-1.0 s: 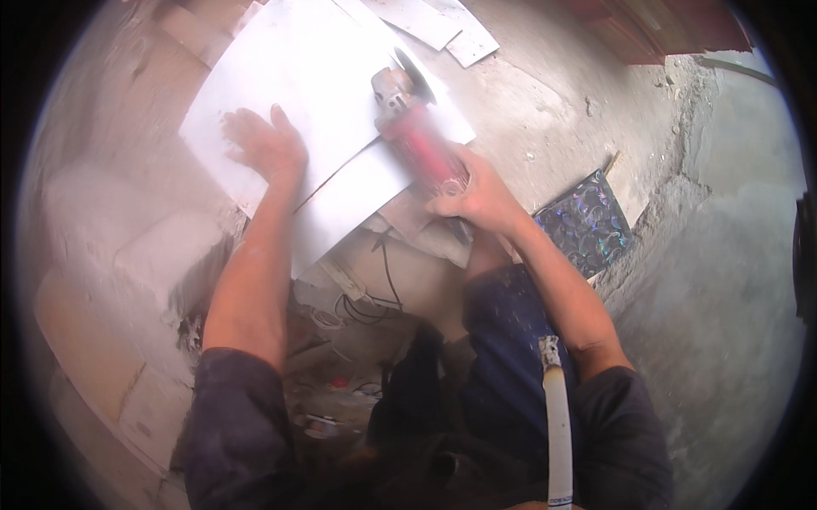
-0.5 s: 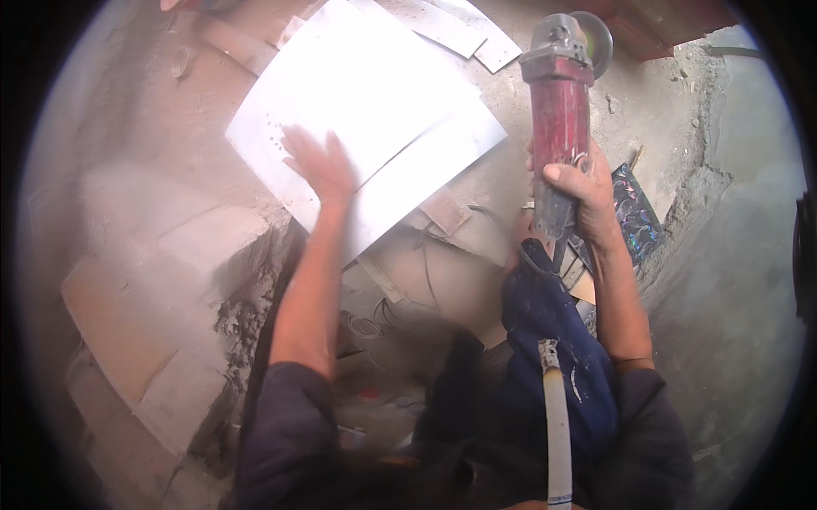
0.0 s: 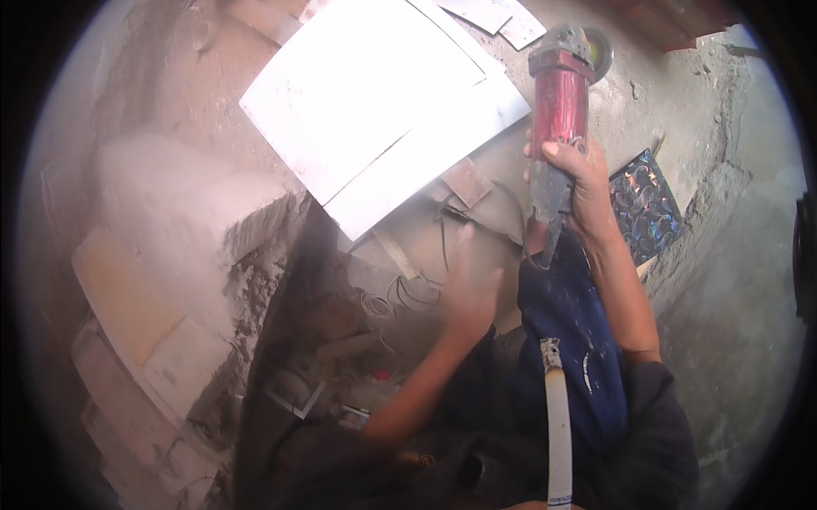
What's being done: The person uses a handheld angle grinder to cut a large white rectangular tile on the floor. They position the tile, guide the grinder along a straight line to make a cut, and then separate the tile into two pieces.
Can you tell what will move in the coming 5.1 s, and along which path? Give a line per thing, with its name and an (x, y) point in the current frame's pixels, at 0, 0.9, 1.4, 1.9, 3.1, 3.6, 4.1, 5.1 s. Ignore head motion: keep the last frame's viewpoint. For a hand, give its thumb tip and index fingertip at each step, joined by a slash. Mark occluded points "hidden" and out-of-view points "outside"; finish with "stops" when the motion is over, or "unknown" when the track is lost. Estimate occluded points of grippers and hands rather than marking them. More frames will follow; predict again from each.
red angle grinder: (559, 117) (523, 141) (515, 140) (581, 89) (590, 72) stops
L-shaped white tile offcut: (444, 140) (444, 140) (444, 140) (444, 140) (457, 162) outside outside outside
left hand: (492, 270)/(465, 231) (509, 239)/(486, 203) (456, 258)/(434, 228) (405, 306)/(400, 302) (397, 238)/(403, 233) (425, 192)/(446, 185) (419, 316)/(424, 311) (436, 361)/(438, 359)
right hand: (550, 142)/(539, 122) (510, 160)/(503, 143) (508, 172)/(513, 143) (560, 114)/(583, 103) (491, 135)/(476, 129) outside outside (415, 31)/(446, 14)

